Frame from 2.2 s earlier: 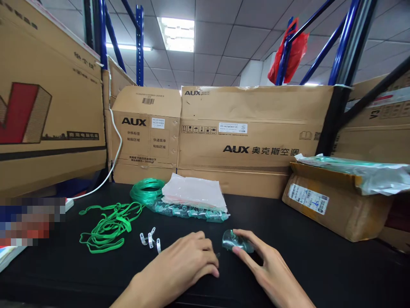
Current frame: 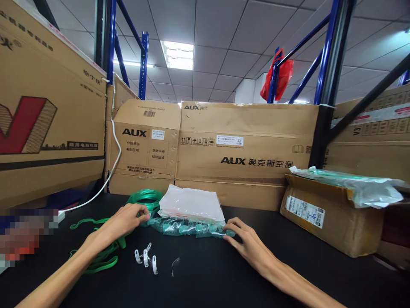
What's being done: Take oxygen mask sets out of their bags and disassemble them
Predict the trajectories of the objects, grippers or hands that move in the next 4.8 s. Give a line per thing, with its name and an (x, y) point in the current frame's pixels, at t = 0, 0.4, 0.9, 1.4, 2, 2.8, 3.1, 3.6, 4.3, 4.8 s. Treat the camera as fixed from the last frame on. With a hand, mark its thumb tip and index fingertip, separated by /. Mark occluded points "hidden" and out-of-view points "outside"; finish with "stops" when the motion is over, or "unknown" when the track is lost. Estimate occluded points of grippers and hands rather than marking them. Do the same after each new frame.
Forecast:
clear green oxygen mask: (226, 231) (225, 230) (205, 262) (210, 264) (212, 257) (209, 274) (210, 277) (210, 279) (209, 271) (199, 240)
thin metal nose clip: (174, 265) (174, 265) (174, 265) (174, 265) (179, 270) (191, 262) (196, 267) (196, 266) (200, 249) (196, 223)
left hand: (149, 214)/(147, 219) (148, 209)/(148, 212) (193, 244)/(192, 245) (171, 260)/(175, 257) (172, 267)/(177, 267) (188, 256)/(190, 262) (195, 265)/(196, 266) (196, 267)/(197, 262) (201, 254)/(193, 250) (199, 228)/(198, 232)
right hand: (225, 235)/(221, 233) (224, 235)/(219, 228) (207, 276)/(200, 246) (213, 279)/(204, 251) (210, 268)/(204, 244) (202, 266)/(202, 261) (203, 266)/(202, 268) (203, 265)/(201, 269) (200, 255)/(200, 234) (197, 222)/(197, 221)

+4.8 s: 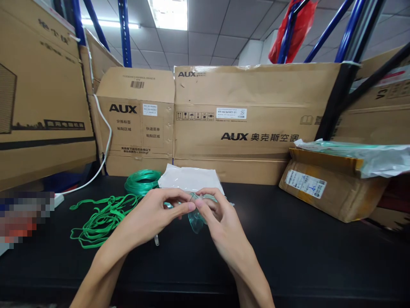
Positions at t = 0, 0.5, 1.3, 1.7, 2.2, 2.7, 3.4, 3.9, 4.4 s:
clear green oxygen mask: (199, 216) (200, 226) (203, 233) (203, 229) (204, 224) (201, 227) (197, 231) (198, 226) (200, 224)
thin metal nose clip: (195, 199) (202, 209) (208, 216) (206, 217) (206, 217) (204, 217) (201, 224) (202, 219) (202, 218)
left hand: (198, 204)/(198, 207) (200, 213)/(201, 220) (209, 227)/(207, 227) (207, 227)/(200, 232) (207, 217)/(200, 223) (201, 217)/(200, 219) (201, 225)/(202, 224) (200, 218)/(201, 219) (203, 221)/(205, 218)
right hand: (196, 199)/(196, 197) (206, 212)/(210, 216) (215, 214)/(215, 227) (214, 214)/(213, 223) (207, 218)/(203, 203) (197, 224)/(208, 216) (203, 224)/(203, 228) (202, 222)/(203, 222) (201, 219)/(203, 221)

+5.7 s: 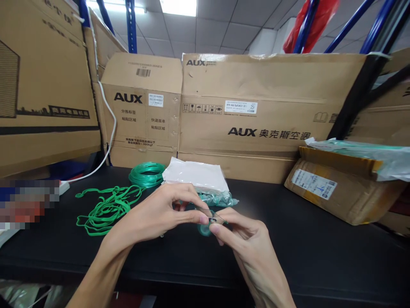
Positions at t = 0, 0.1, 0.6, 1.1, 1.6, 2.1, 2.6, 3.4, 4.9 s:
clear green oxygen mask: (208, 224) (208, 225) (212, 225) (213, 228) (222, 238) (224, 241) (226, 234) stops
thin metal nose clip: (212, 220) (212, 221) (217, 230) (217, 239) (223, 251) (226, 255) (228, 247) stops
left hand: (211, 220)/(211, 218) (210, 221)/(211, 218) (208, 233)/(210, 227) (210, 242)/(216, 238) (220, 261)/(221, 252) (227, 264)/(227, 258) (236, 256)/(226, 249) (229, 242)/(224, 239) (227, 237)/(226, 241)
right hand: (207, 230)/(211, 226) (207, 229)/(211, 225) (218, 232)/(219, 231) (226, 234)/(223, 242) (234, 239)/(229, 248) (224, 260)/(226, 259) (233, 249)/(230, 254) (230, 240)/(227, 248) (231, 242)/(229, 253)

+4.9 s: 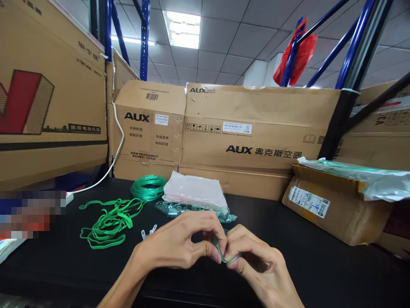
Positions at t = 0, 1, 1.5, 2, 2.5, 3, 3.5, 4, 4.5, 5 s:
clear green oxygen mask: (222, 249) (224, 249) (224, 253) (221, 251) (218, 249) (221, 225) stops
thin metal nose clip: (225, 261) (224, 261) (224, 266) (223, 263) (219, 261) (221, 221) (220, 220) stops
green elastic strap: hidden hidden hidden hidden hidden hidden hidden (123, 221) (128, 201) (133, 170)
left hand: (223, 251)/(222, 254) (221, 266)/(227, 248) (220, 255)/(224, 254) (222, 264)/(221, 257) (216, 256)/(216, 258) (226, 227)/(218, 239) (156, 215)/(158, 211) (134, 215)/(138, 213) (142, 178)/(136, 185) (143, 145)/(138, 152)
right hand: (227, 256)/(225, 266) (226, 264)/(226, 266) (219, 267)/(225, 270) (225, 256)/(224, 265) (222, 255)/(221, 264) (221, 231)/(222, 213) (213, 230)/(212, 214) stops

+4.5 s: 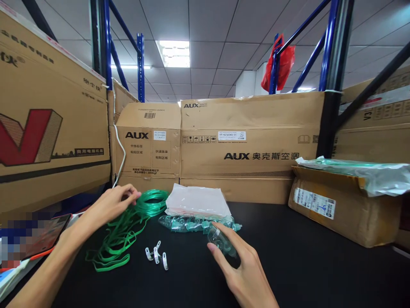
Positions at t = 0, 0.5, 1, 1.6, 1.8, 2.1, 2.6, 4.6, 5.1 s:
clear green oxygen mask: (222, 240) (222, 239) (228, 237) (263, 236) (261, 238) (250, 246) (235, 255) (179, 303) (218, 247)
thin metal nose clip: (218, 232) (217, 230) (224, 227) (261, 225) (257, 228) (245, 234) (234, 243) (174, 298) (210, 241)
green elastic strap: (130, 218) (134, 187) (142, 180) (202, 253) (193, 255) (196, 267) (206, 278) (179, 238) (182, 211)
left hand: (143, 194)/(137, 201) (141, 163)/(138, 169) (149, 156)/(149, 162) (199, 209)/(193, 222) (191, 217)/(185, 230) (190, 242)/(196, 243) (205, 258)/(207, 262) (160, 196)/(166, 201) (167, 189)/(170, 190)
right hand: (213, 242)/(209, 224) (213, 241)/(210, 223) (217, 237)/(216, 220) (252, 230)/(253, 220) (249, 233)/(249, 223) (239, 242)/(237, 234) (225, 249)/(221, 242) outside/(165, 276) (206, 251)/(207, 233)

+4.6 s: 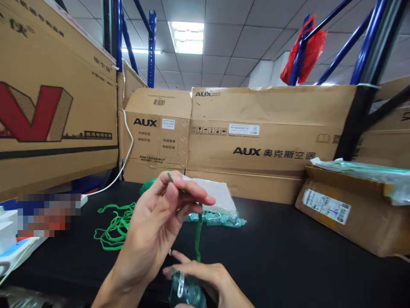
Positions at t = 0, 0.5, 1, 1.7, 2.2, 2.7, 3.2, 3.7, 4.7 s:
clear green oxygen mask: (186, 290) (224, 240) (235, 236) (232, 234) (232, 234) (231, 240) (237, 232) (237, 233) (231, 232)
thin metal nose clip: (181, 284) (216, 233) (233, 227) (231, 229) (230, 233) hidden hidden hidden hidden
green elastic strap: (199, 229) (196, 202) (204, 245) (206, 245) (206, 246) (212, 240) (214, 237) (219, 235) (221, 236)
left hand: (179, 183)/(183, 189) (180, 177)/(183, 179) (217, 219)/(222, 223) (223, 227)/(226, 230) (225, 228)/(229, 229) (227, 233)/(232, 228) (220, 223)/(222, 228) (219, 234)/(217, 235) (239, 243)/(241, 225)
right hand: (175, 303)/(172, 262) (212, 242)/(212, 225) (231, 227)/(224, 216) (233, 225)/(221, 214) (233, 227)/(222, 216) (232, 235)/(230, 231) (236, 231)/(236, 236) stops

